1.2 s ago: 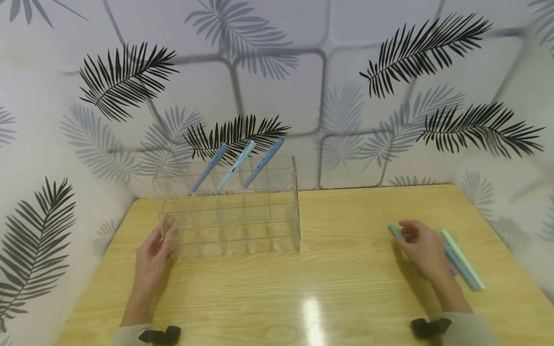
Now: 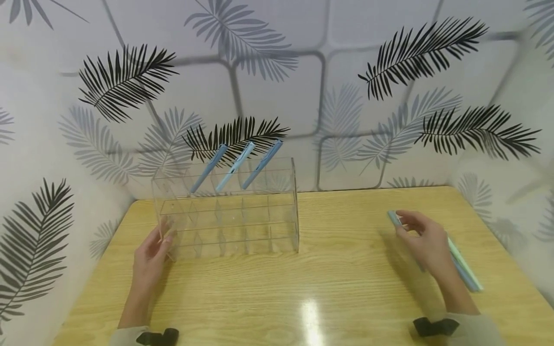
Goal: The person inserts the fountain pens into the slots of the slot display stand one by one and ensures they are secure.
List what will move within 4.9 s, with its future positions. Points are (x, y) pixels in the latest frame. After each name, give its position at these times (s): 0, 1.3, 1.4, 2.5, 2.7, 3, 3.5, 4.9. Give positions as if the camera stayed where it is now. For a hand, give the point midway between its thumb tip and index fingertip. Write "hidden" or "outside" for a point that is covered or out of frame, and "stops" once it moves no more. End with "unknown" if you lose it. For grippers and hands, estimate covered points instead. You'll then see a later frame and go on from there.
teal green fountain pen: (407, 240) (372, 225) (369, 221) (327, 154) (320, 147) (310, 143) (293, 154) (287, 161)
right hand: (389, 217) (365, 196) (364, 193) (339, 137) (333, 130) (324, 127) (306, 138) (302, 143)

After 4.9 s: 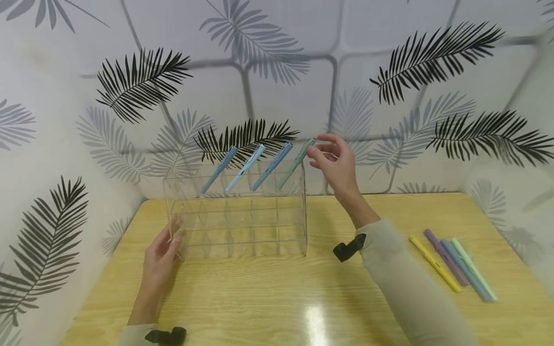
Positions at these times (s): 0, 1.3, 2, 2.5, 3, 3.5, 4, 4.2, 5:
yellow fountain pen: (435, 263) (435, 263) (435, 263) (435, 263) (432, 260) (427, 256) (408, 251) (398, 249) (348, 217)
right hand: (312, 146) (376, 199) (405, 226) (408, 235) (407, 243) (404, 232) (393, 223) (386, 217) (349, 193)

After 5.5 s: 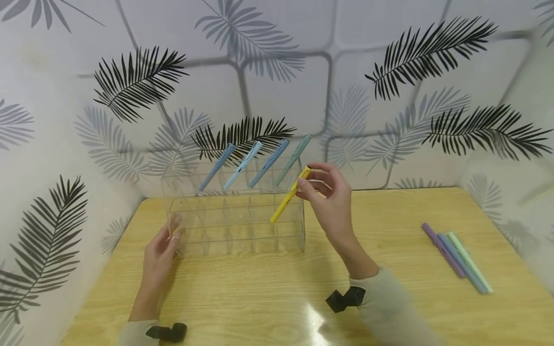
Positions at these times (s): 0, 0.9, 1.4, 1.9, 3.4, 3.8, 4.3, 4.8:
yellow fountain pen: (290, 195) (228, 185) (220, 193) (218, 201) stops
right hand: (302, 174) (245, 169) (234, 179) (231, 184) (249, 184) (277, 189) (322, 204) (365, 199)

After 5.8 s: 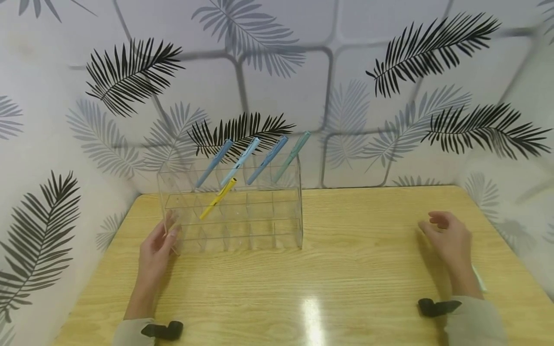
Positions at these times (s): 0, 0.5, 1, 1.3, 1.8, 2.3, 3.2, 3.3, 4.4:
purple fountain pen: (439, 246) (438, 245) (434, 237) (421, 228) (395, 222) (366, 220) (301, 191) (291, 184) (242, 193)
right hand: (415, 214) (411, 221) (413, 208) (411, 202) (390, 197) (366, 192) (311, 168) (302, 163) (256, 175)

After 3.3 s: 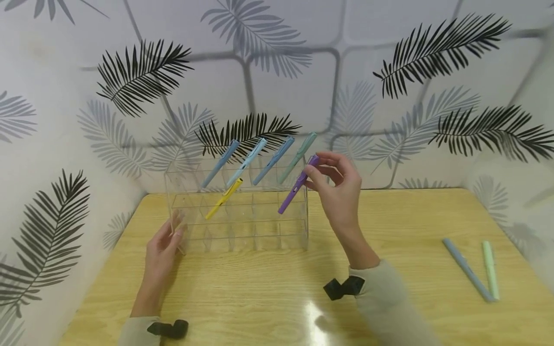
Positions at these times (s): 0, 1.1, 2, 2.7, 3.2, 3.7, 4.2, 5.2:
purple fountain pen: (298, 185) (248, 193) (250, 197) stops
right hand: (309, 164) (262, 175) (266, 180) (274, 180) (305, 184) (340, 200) (367, 206) (429, 223)

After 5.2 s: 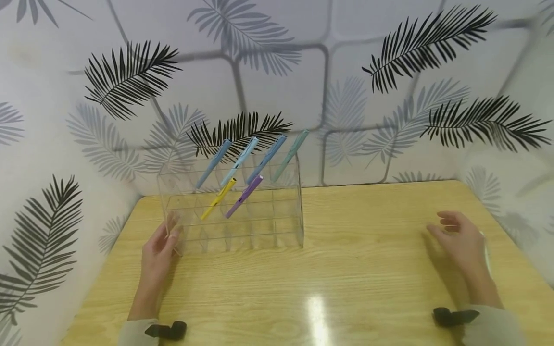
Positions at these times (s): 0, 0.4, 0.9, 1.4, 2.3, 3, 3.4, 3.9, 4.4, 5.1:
gray-blue fountain pen: (461, 261) (461, 261) (458, 254) (440, 239) (380, 218) (331, 202) (303, 206) (279, 190) (274, 176) (260, 189)
right hand: (422, 216) (430, 225) (427, 224) (420, 206) (379, 187) (343, 177) (319, 176) (296, 166) (293, 156) (277, 170)

